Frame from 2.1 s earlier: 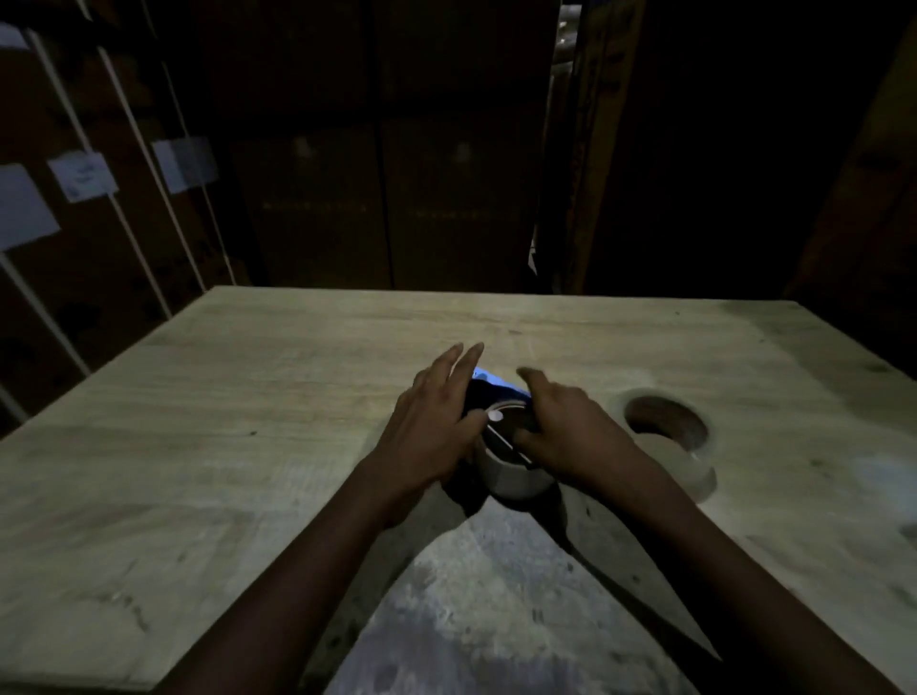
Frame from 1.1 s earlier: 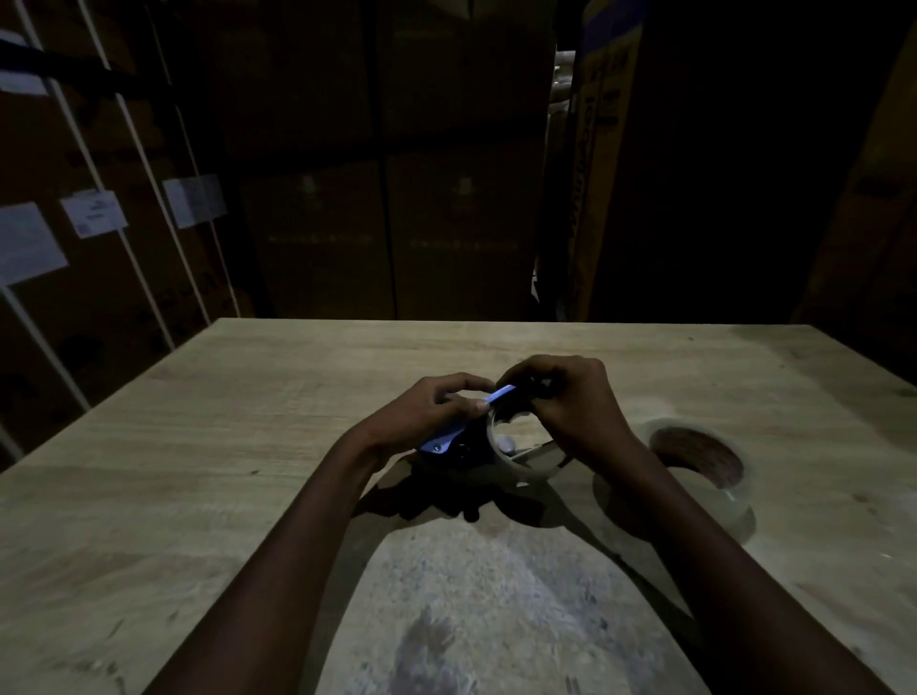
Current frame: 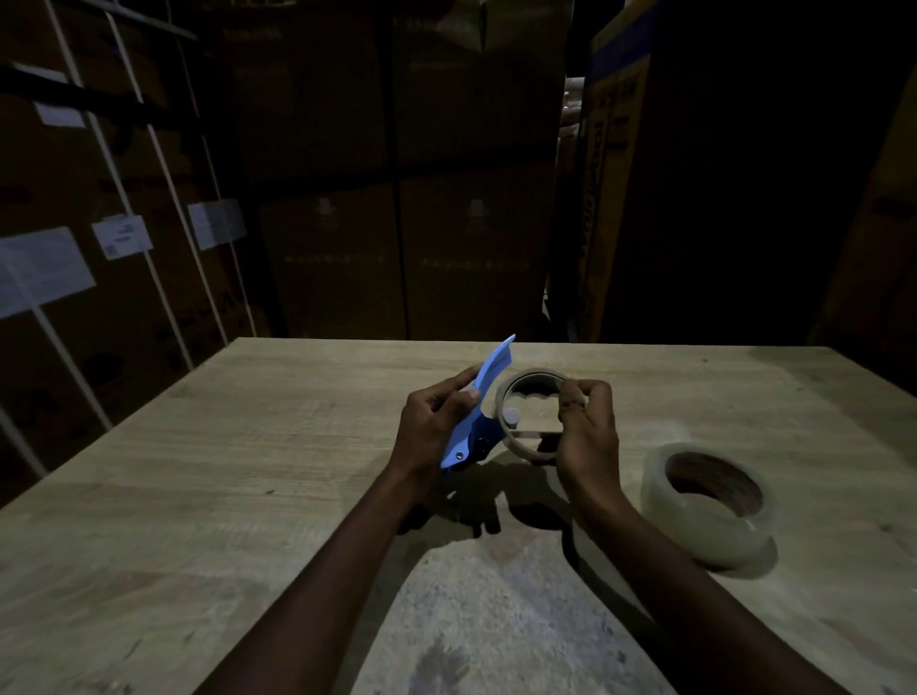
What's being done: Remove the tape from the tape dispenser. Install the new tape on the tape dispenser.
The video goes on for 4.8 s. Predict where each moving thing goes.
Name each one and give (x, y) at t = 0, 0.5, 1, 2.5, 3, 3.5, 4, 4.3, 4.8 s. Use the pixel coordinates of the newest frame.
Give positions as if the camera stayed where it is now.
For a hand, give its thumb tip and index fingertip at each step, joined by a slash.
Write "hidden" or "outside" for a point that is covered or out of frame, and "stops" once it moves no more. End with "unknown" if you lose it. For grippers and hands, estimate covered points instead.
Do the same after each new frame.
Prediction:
blue tape dispenser: (476, 423) (470, 415) (458, 416) (460, 419) (485, 442) (469, 462) (456, 464) (442, 508) (442, 508)
empty cardboard tape roll: (534, 416) (528, 403) (512, 407) (578, 343) (564, 370) (510, 385) (506, 397) (513, 388) (513, 388)
full clear tape roll: (708, 502) (708, 502) (708, 502) (708, 502) (708, 502) (708, 502) (708, 502) (708, 502) (684, 504)
left hand: (478, 390)/(472, 362) (472, 385)/(460, 359) (467, 381)/(452, 349) (444, 396)/(450, 392) (467, 416)/(479, 417) (477, 435)/(486, 429) (481, 416)/(482, 406) (582, 418)/(590, 395) (641, 457)/(647, 431)
right hand: (573, 380)/(562, 386) (534, 379)/(558, 364) (495, 445)/(518, 357) (571, 386)/(607, 328) (541, 394)/(598, 335) (508, 397)/(542, 340) (511, 389)/(543, 344) (619, 436)/(644, 418) (641, 508)/(676, 482)

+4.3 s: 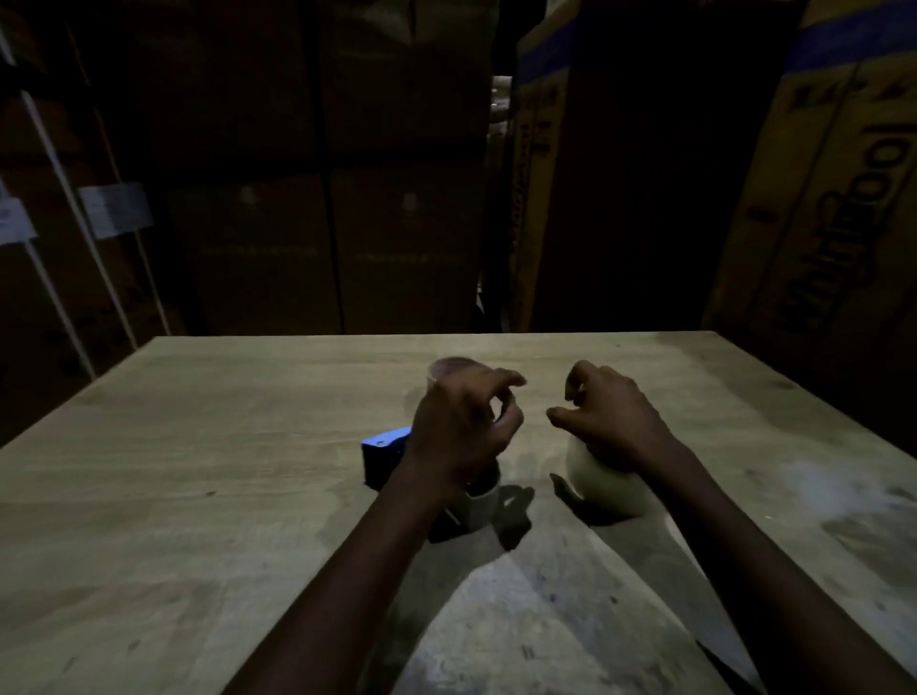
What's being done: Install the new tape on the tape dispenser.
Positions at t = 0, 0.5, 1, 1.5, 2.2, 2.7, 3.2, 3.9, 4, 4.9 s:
full clear tape roll: (609, 476) (614, 470) (610, 424) (516, 392) (476, 420) (470, 418) (459, 428) (463, 437) (461, 438) (456, 459)
left hand: (515, 399)/(521, 378) (565, 431)/(570, 408) (573, 402)/(562, 396) (459, 393)/(466, 384) (364, 428)/(364, 387) (374, 433)/(373, 410) (385, 442)/(381, 413) (384, 454)/(383, 431) (385, 455)/(382, 432) (383, 463)/(375, 447)
right hand: (547, 413)/(567, 396) (566, 473)/(593, 449) (593, 439)/(594, 421) (503, 424)/(509, 374) (488, 444)/(490, 418) (471, 449)/(477, 414) (456, 468)/(466, 427) (454, 477)/(465, 436) (452, 481)/(464, 440) (431, 505)/(442, 465)

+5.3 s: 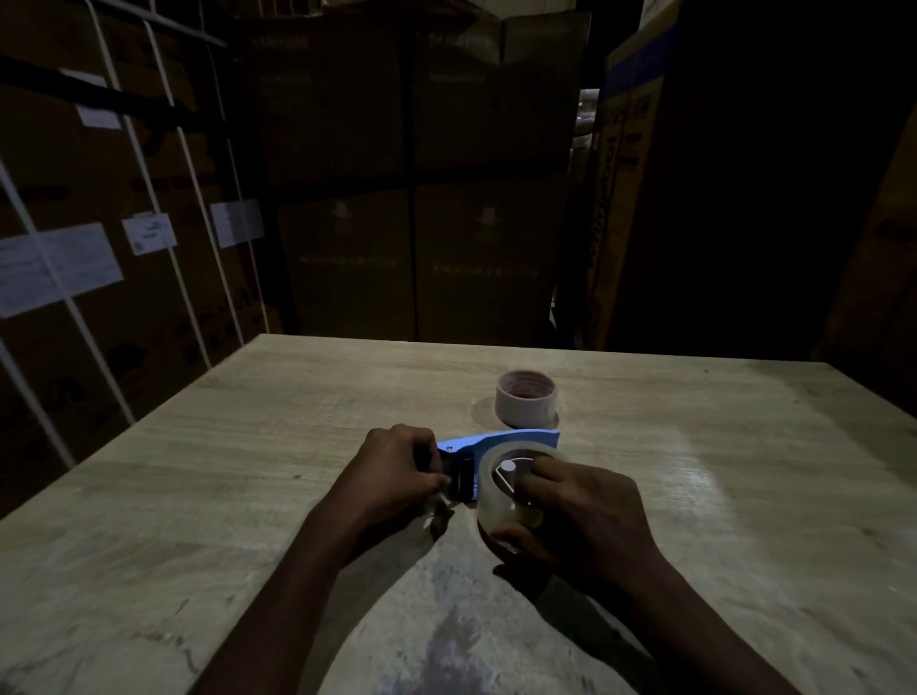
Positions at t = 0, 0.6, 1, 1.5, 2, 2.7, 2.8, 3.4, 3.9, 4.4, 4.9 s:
left hand: (439, 484)/(437, 477) (427, 484)/(427, 482) (426, 482)/(426, 479) (427, 474)/(424, 472) (424, 466)/(420, 451) (425, 457)/(424, 460) (426, 458)/(425, 461) (430, 452)/(426, 437) (433, 453)/(436, 446) stops
right hand: (501, 531)/(507, 492) (494, 510)/(511, 468) (534, 482)/(512, 426) (530, 451)/(524, 430) (468, 489)/(503, 459) (488, 465)/(508, 465) (494, 467)/(511, 471) (484, 474)/(502, 452) (493, 472)/(515, 474) stops

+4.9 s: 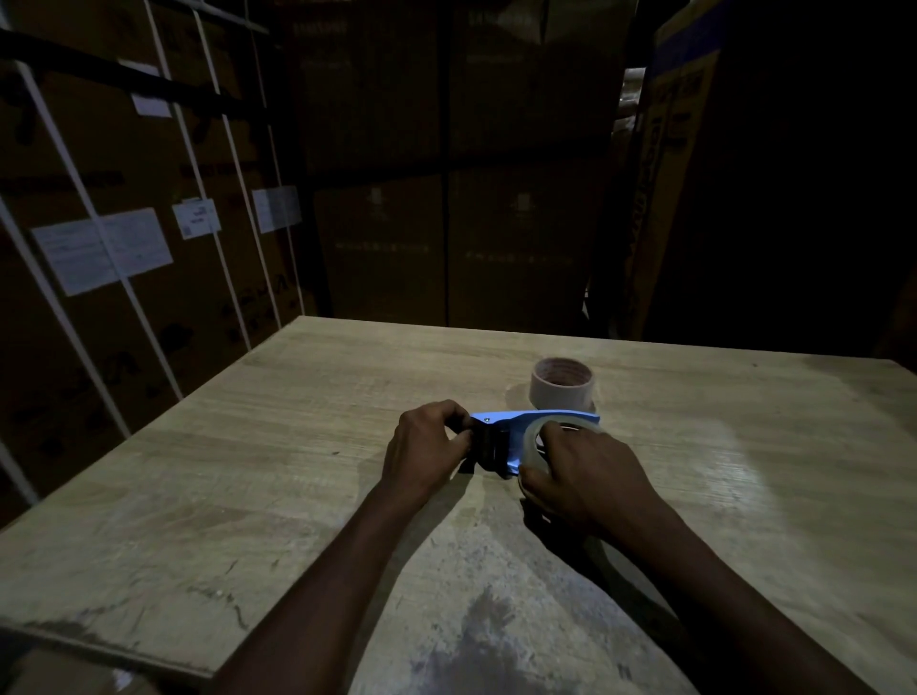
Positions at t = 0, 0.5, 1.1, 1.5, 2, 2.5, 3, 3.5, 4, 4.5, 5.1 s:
left hand: (469, 432)/(472, 424) (467, 425)/(471, 422) (468, 419)/(469, 423) (471, 431)/(473, 423) (473, 436)/(472, 422) (467, 451)/(474, 440) (465, 422)/(466, 439) (468, 428)/(472, 438) (468, 452)/(473, 444) (465, 421)/(463, 444) (467, 451)/(472, 444)
right hand: (525, 460)/(547, 455) (526, 458)/(544, 450) (527, 459)/(545, 453) (527, 461)/(545, 455) (527, 460)/(546, 457) (526, 459)/(543, 451) (527, 461)/(549, 455) (526, 459)/(545, 452) (551, 427)/(562, 391) (569, 438)/(572, 417) (573, 440)/(573, 413)

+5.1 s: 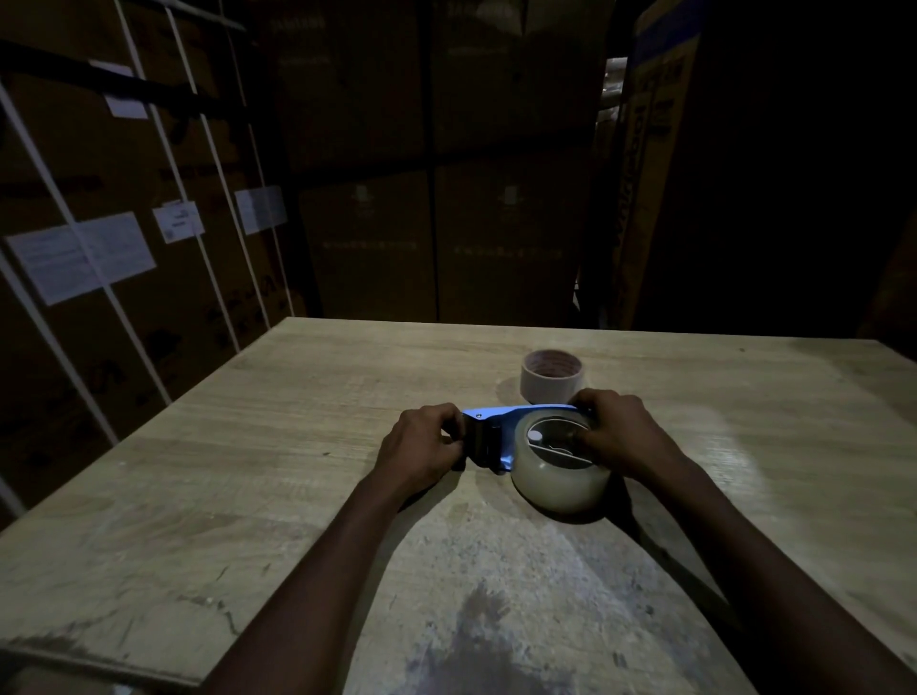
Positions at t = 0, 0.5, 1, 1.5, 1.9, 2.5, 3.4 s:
blue tape dispenser: (503, 428) (503, 399) (499, 392) (514, 393) (516, 391) (513, 388) (516, 432)
full clear tape roll: (559, 461) (550, 438) (531, 439) (526, 451) (524, 434) (525, 439) (576, 415)
left hand: (459, 446)/(464, 439) (443, 388)/(457, 399) (465, 385)/(444, 372) (487, 397)/(457, 352) (481, 388)/(456, 353) (470, 389)/(447, 358) (482, 441)/(451, 385)
right hand: (564, 432)/(564, 405) (558, 405)/(563, 381) (553, 411)/(550, 373) (535, 443)/(525, 383) (521, 442)/(537, 373) (505, 438)/(530, 383) (528, 461)/(556, 451)

